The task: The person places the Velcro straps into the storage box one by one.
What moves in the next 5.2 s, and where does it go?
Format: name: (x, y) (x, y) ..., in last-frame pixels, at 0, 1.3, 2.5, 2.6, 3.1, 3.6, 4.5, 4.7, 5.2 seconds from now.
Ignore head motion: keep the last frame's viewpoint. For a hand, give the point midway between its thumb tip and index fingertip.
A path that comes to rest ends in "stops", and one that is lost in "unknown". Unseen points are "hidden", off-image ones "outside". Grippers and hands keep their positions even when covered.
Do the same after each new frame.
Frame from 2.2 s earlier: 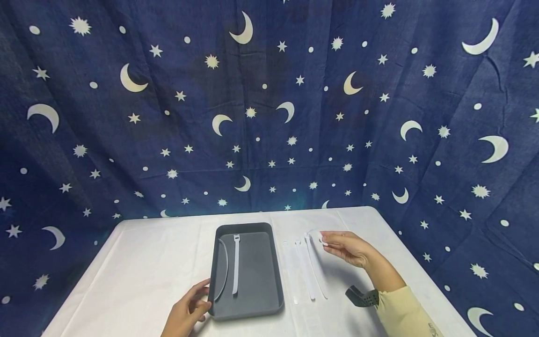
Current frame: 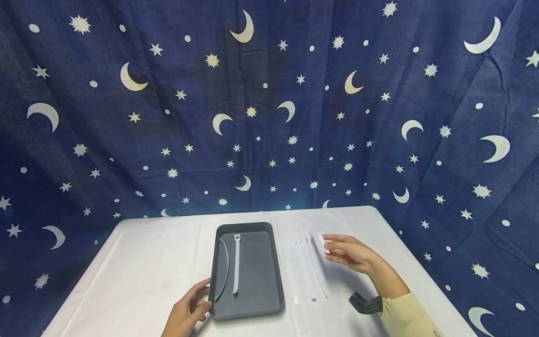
white Velcro strap: (319, 242) (317, 256) (320, 263) stops
right hand: (327, 244) (325, 266) (329, 278) (329, 278) (328, 278) (330, 276) (318, 244) (314, 239) (311, 239)

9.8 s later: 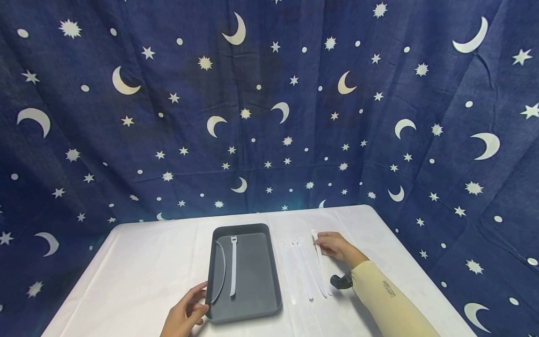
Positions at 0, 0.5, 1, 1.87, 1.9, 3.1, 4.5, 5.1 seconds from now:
white Velcro strap: (320, 263) (321, 263) (321, 262) (325, 261) (325, 261) (309, 253) (256, 261) (247, 258)
right hand: (319, 242) (324, 257) (326, 271) (328, 269) (328, 269) (312, 261) (258, 269) (250, 267)

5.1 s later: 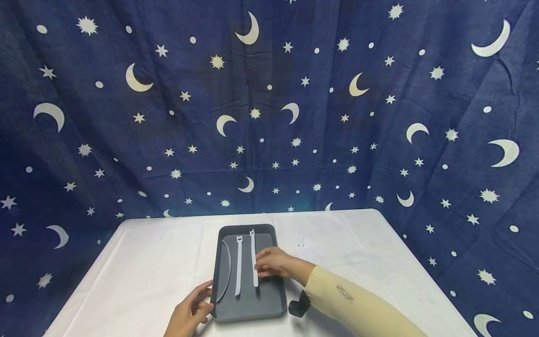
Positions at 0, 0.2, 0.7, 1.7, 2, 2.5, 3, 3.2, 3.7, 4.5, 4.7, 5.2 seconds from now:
white Velcro strap: (253, 258) (251, 259) (246, 263) (244, 267) stops
right hand: (256, 267) (253, 268) (249, 273) (247, 275) (259, 268) (331, 270) (328, 282) stops

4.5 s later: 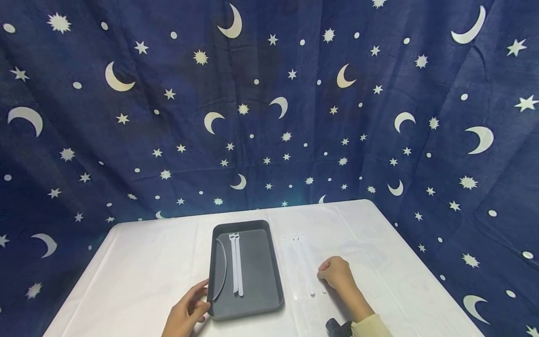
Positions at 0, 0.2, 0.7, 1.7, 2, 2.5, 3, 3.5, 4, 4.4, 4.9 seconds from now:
white Velcro strap: (313, 264) (311, 264) (313, 265) (316, 261) (319, 260) (321, 255) (314, 253) (298, 257) (275, 257) (261, 259) (248, 261)
right hand: (322, 277) (320, 277) (320, 277) (324, 272) (324, 270) (326, 265) (318, 262) (301, 264) (279, 266) (264, 269) (250, 271)

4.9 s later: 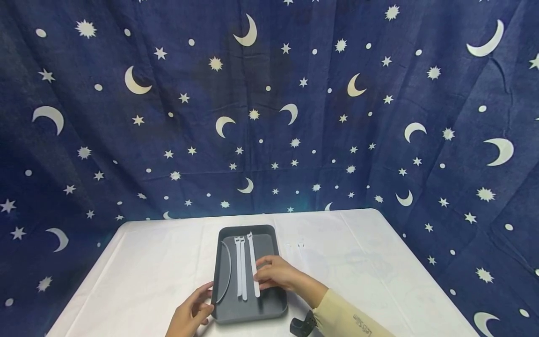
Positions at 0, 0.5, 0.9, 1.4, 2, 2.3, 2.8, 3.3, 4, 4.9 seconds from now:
right hand: (256, 275) (255, 278) (253, 280) (256, 276) (314, 275) (316, 281) stops

